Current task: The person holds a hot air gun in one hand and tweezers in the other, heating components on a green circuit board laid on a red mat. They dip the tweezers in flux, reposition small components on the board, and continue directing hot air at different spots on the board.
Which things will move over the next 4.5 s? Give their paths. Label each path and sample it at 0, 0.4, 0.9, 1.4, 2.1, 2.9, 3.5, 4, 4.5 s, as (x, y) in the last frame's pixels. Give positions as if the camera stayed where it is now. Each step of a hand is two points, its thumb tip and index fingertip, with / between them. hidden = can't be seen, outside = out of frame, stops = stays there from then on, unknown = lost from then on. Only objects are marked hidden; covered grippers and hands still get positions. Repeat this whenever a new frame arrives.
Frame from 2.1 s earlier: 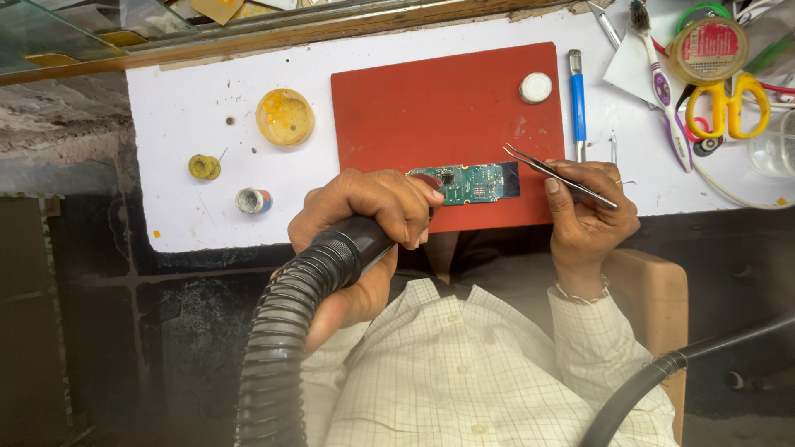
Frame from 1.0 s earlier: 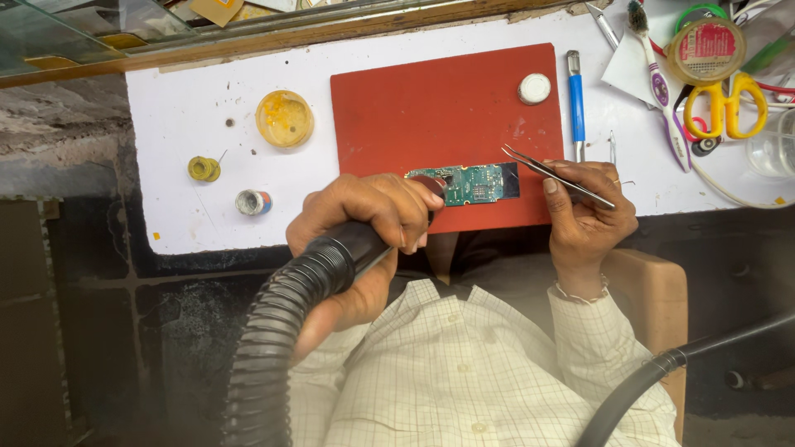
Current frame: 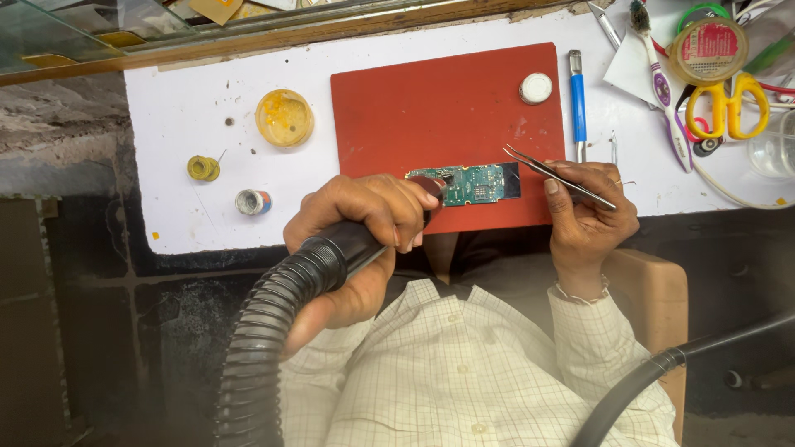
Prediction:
black hot air gun with ribbed hose: (366, 235) (361, 237) (361, 234) (362, 240) (354, 235) (330, 248) (313, 233) (349, 234) (347, 240)
metal tweezers: (560, 178) (560, 177) (560, 177) (560, 177) (560, 178) (551, 180) (543, 178) (557, 177) (558, 178)
left hand: (286, 352)/(384, 229) (284, 356)/(380, 237) (282, 347)/(376, 230) (279, 357)/(377, 238) (273, 354)/(372, 233) (234, 354)/(343, 241) (226, 319)/(306, 230) (248, 352)/(351, 234) (245, 357)/(353, 242)
right hand: (549, 179)/(562, 168) (550, 178)/(561, 167) (549, 179)/(562, 168) (549, 178)/(562, 167) (548, 178)/(561, 168) (543, 181)/(553, 168) (531, 180)/(546, 171) (547, 177)/(558, 168) (548, 178)/(561, 167)

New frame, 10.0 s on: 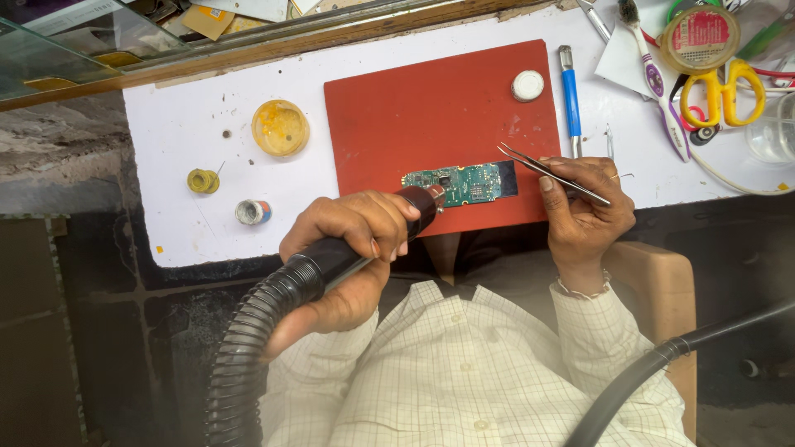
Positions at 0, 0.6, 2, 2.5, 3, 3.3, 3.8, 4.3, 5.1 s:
black hot air gun with ribbed hose: (354, 245) (352, 252) (354, 337) (358, 343) (356, 323) (341, 237) (333, 234) (344, 244) (354, 240)
metal tweezers: (554, 174) (554, 175) (570, 207) (572, 210) (564, 200) (565, 196) (564, 186) stops
left hand: (256, 361)/(359, 248) (253, 368)/(357, 253) (477, 221)/(473, 242) (480, 230)/(480, 249) (476, 227)/(472, 242) (326, 236)/(346, 258) (279, 268)/(337, 249) (238, 335)/(349, 256) (253, 266)/(359, 259)
right hand: (543, 176)/(556, 164) (543, 177)/(556, 165) (558, 201)/(570, 195) (560, 205)/(572, 200) (553, 197)/(565, 189) (552, 193)/(562, 189) (552, 185)/(563, 181) stops

